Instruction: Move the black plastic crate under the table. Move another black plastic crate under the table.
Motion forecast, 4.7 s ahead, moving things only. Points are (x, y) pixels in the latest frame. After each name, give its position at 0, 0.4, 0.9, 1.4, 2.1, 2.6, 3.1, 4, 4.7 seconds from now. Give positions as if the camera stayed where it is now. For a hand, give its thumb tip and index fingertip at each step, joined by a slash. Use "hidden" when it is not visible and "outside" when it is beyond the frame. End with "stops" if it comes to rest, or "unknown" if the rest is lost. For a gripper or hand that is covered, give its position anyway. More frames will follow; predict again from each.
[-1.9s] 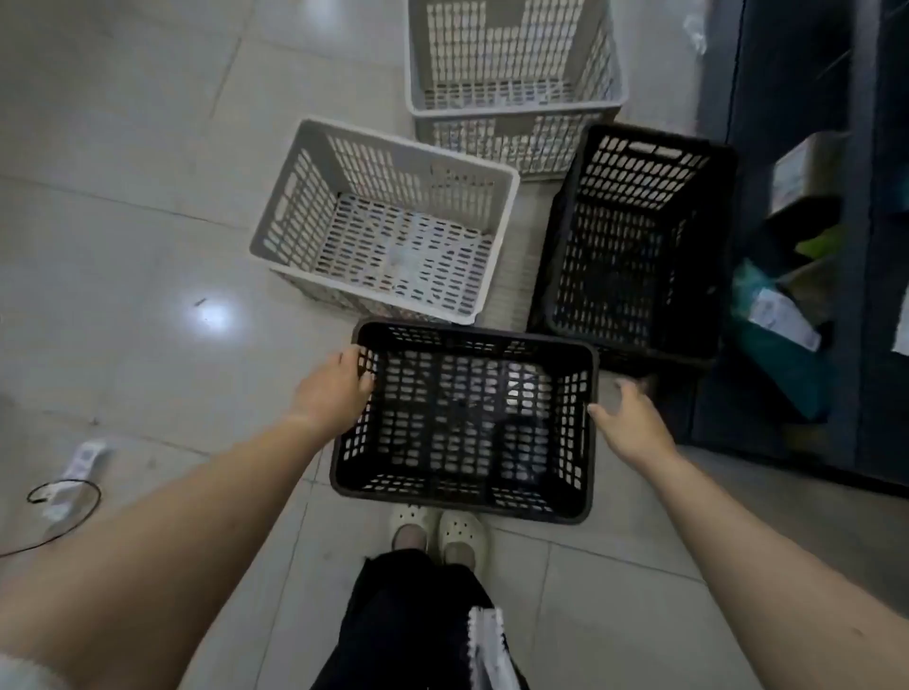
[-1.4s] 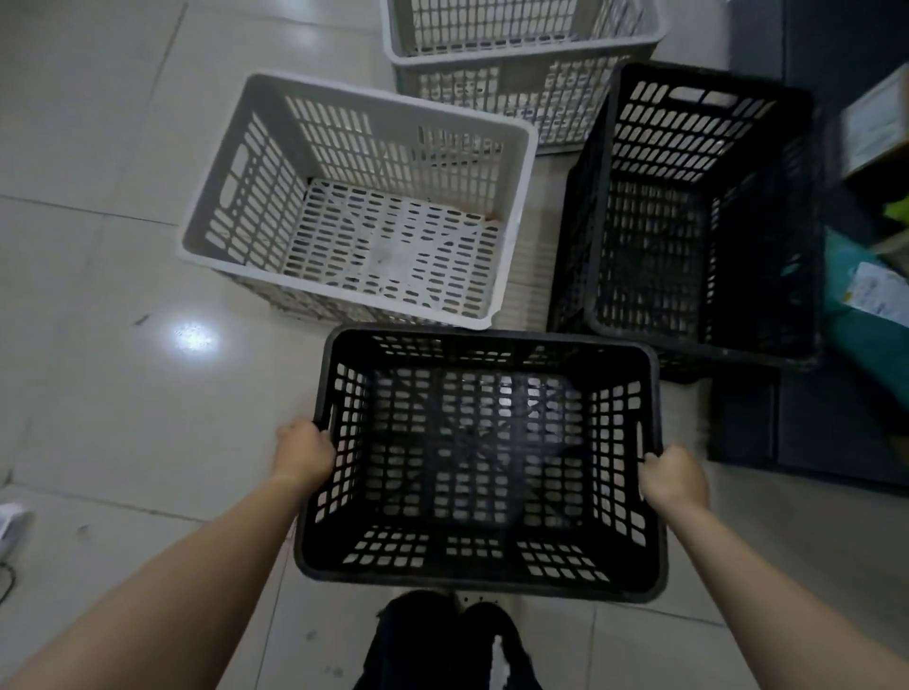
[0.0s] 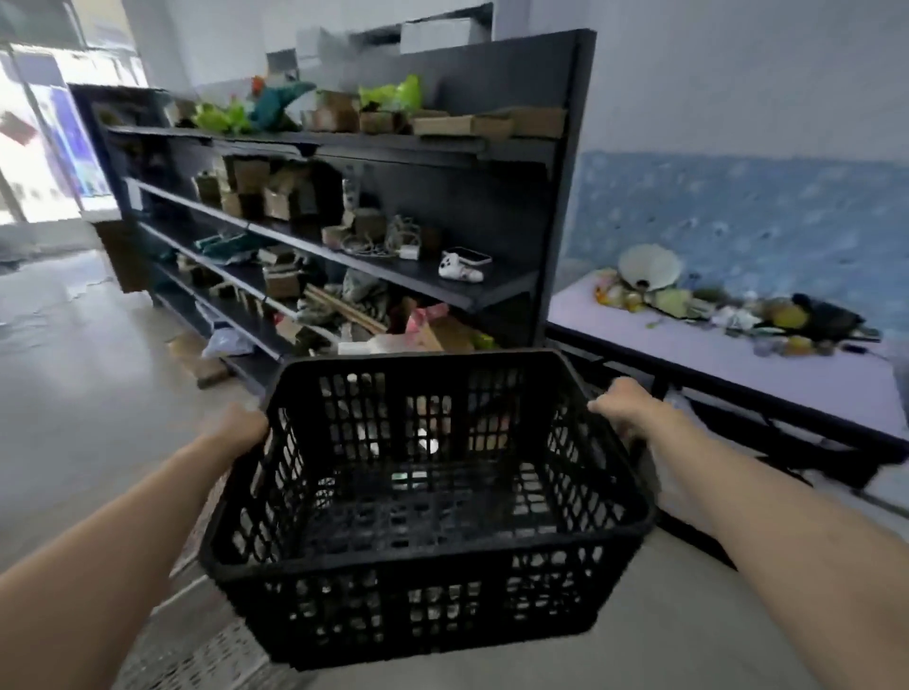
black plastic crate: (429, 505) (649, 564) (737, 544) (703, 534) (673, 560) (650, 538) stops
left hand: (261, 416)/(255, 433) (538, 436)/(529, 446) (655, 436)/(636, 441) (648, 443)/(644, 448) (631, 491)/(629, 495) (671, 432)/(670, 436) (631, 274)/(622, 273) (251, 372)/(234, 359) (167, 390)/(164, 385)
right hand: (594, 408)/(605, 412) outside outside (830, 523)/(834, 529) (752, 557)/(763, 563) (702, 443)/(699, 437) (663, 276)/(649, 270) (350, 342)/(314, 326) (291, 380)/(281, 378)

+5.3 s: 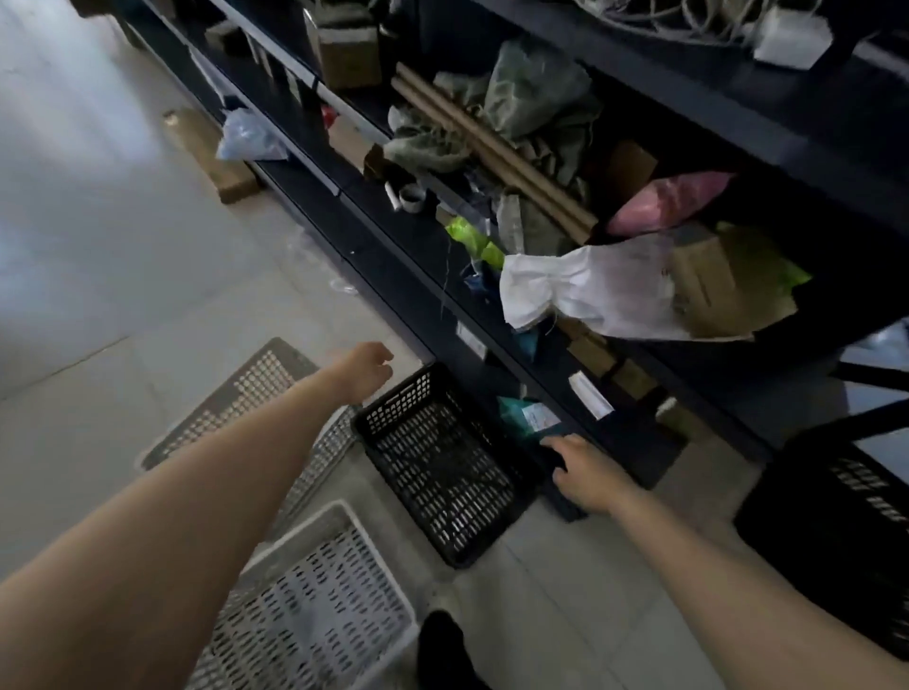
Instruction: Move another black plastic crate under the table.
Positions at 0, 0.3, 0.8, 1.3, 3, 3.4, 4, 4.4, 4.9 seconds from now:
black plastic crate: (445, 462) (445, 462) (446, 465) (460, 507) outside outside outside (899, 543) (899, 543)
left hand: (384, 369)/(386, 359) (392, 369)/(386, 362) (389, 404)/(386, 393) (392, 436)/(378, 435) outside outside outside/(906, 486) outside outside
right hand: (557, 470)/(544, 442) (522, 482)/(527, 475) (506, 518)/(514, 520) (552, 548)/(556, 550) outside outside outside outside outside

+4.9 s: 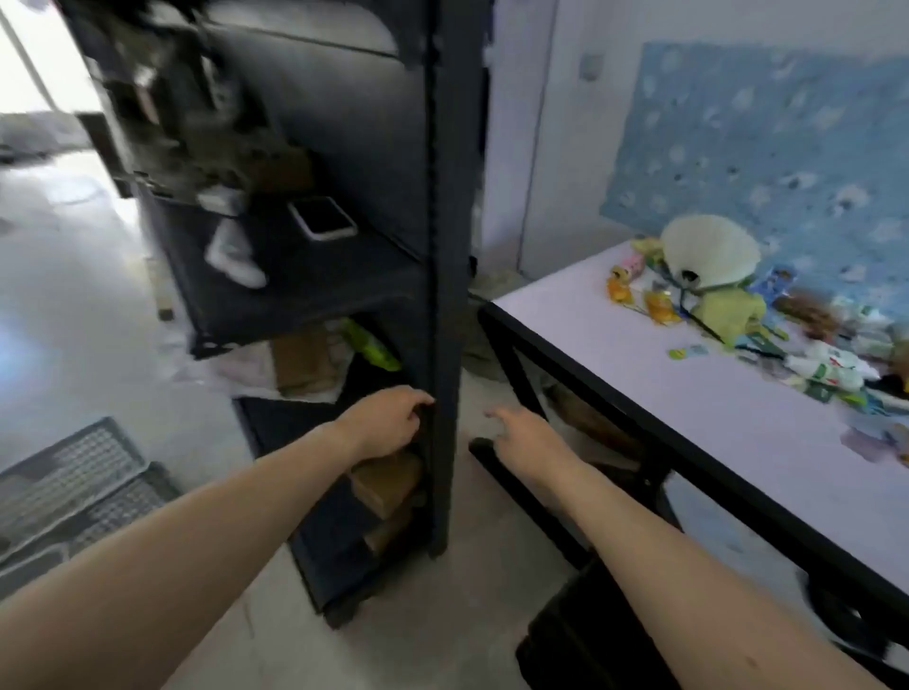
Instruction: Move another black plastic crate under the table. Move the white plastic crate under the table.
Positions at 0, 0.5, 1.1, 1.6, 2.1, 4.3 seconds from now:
white plastic crate: (28, 572) (28, 572) (28, 572) (28, 572) outside outside
left hand: (418, 413)/(436, 396) outside outside outside outside outside
right hand: (502, 437)/(486, 411) outside outside outside outside unknown

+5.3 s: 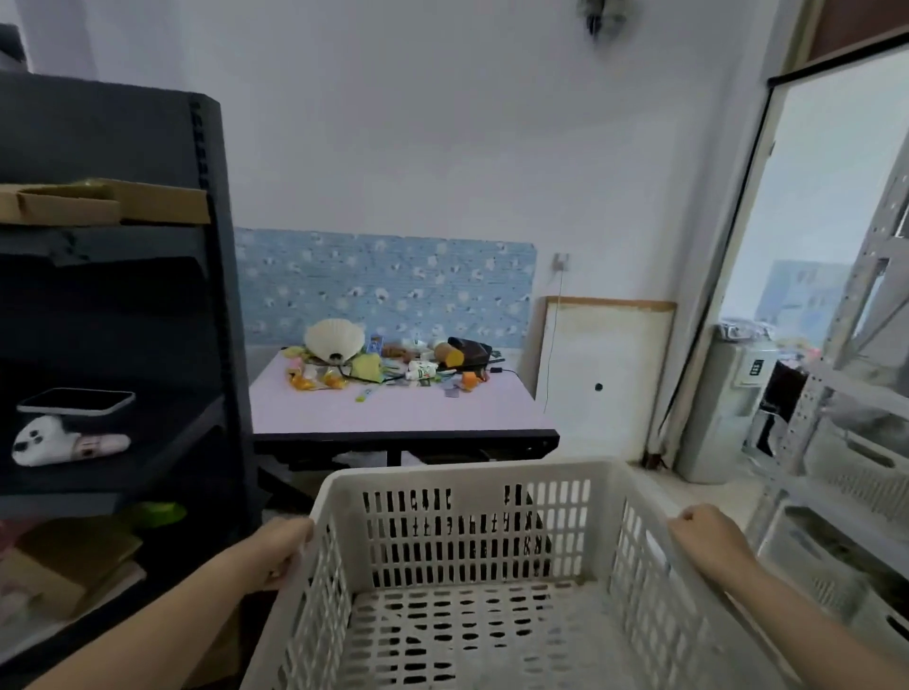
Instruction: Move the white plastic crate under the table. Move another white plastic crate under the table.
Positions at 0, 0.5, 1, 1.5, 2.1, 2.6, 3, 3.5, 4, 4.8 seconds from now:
white plastic crate: (490, 590) (470, 492) (468, 476) (462, 499) (475, 502) (476, 491) stops
left hand: (302, 539)/(298, 547) (363, 443)/(366, 445) (392, 443)/(398, 444) (384, 456)/(385, 457) (398, 455)/(403, 455) (412, 436)/(406, 438) (356, 405)/(357, 405) outside unknown
right hand: (676, 528)/(690, 532) (585, 454)/(588, 453) (554, 430)/(555, 429) (535, 442)/(543, 444) (555, 444)/(555, 440) (517, 416)/(518, 421) (393, 409)/(382, 405) (102, 556)/(35, 554) outside outside

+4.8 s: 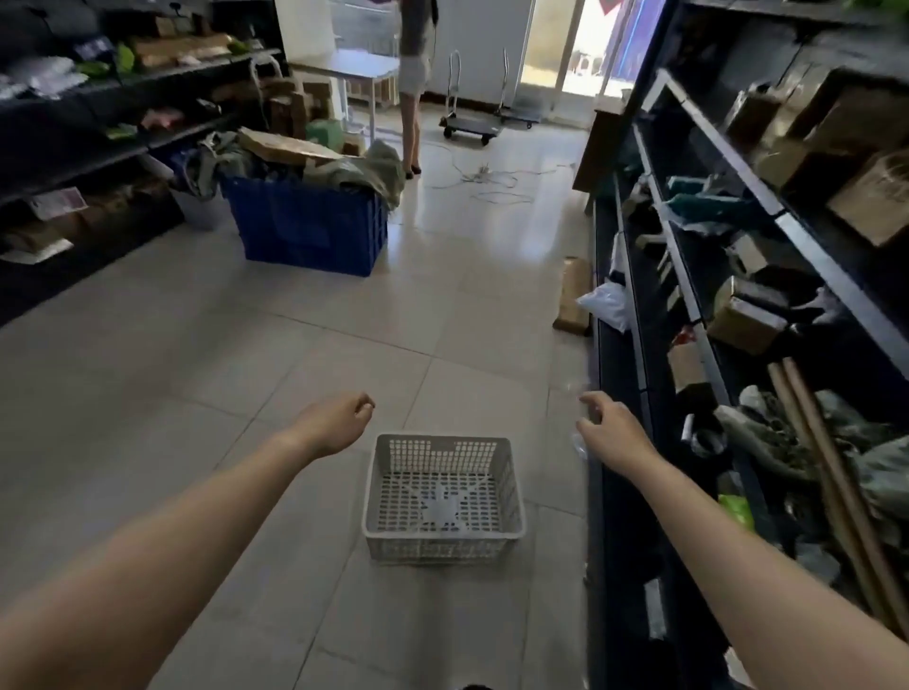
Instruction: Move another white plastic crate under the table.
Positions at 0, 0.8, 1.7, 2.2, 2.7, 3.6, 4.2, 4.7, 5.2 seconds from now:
white plastic crate: (442, 498) (442, 498) (470, 369) (507, 207) (678, 445) hidden hidden hidden hidden
left hand: (367, 403)/(372, 407) (372, 470)/(365, 474) (375, 329)/(374, 334) unknown
right hand: (583, 419)/(581, 399) (516, 463)/(525, 463) (560, 339)/(560, 348) (707, 158)/(697, 170) unknown

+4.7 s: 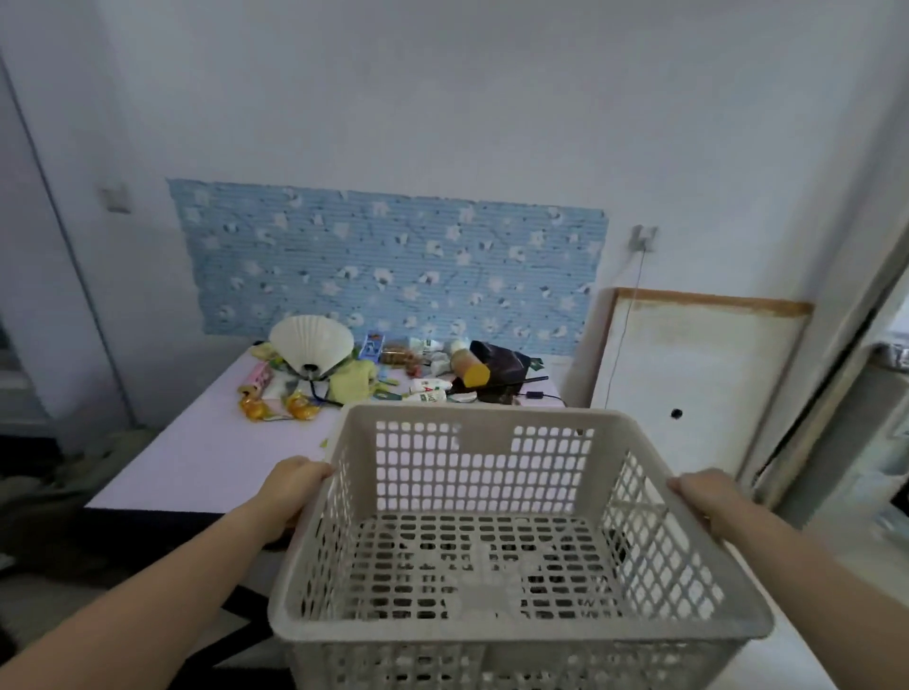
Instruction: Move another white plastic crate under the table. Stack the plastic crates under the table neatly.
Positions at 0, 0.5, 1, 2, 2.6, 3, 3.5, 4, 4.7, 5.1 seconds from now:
white plastic crate: (504, 548) (504, 549) (498, 569) (485, 659) (497, 682) (501, 686) outside stops
left hand: (328, 471)/(320, 486) (341, 473)/(334, 491) (321, 680)/(331, 635) outside/(329, 683) outside/(334, 687) outside/(338, 681) outside outside outside outside
right hand: (674, 491)/(679, 500) (651, 470)/(655, 488) (739, 605)/(694, 599) outside outside outside outside outside stops

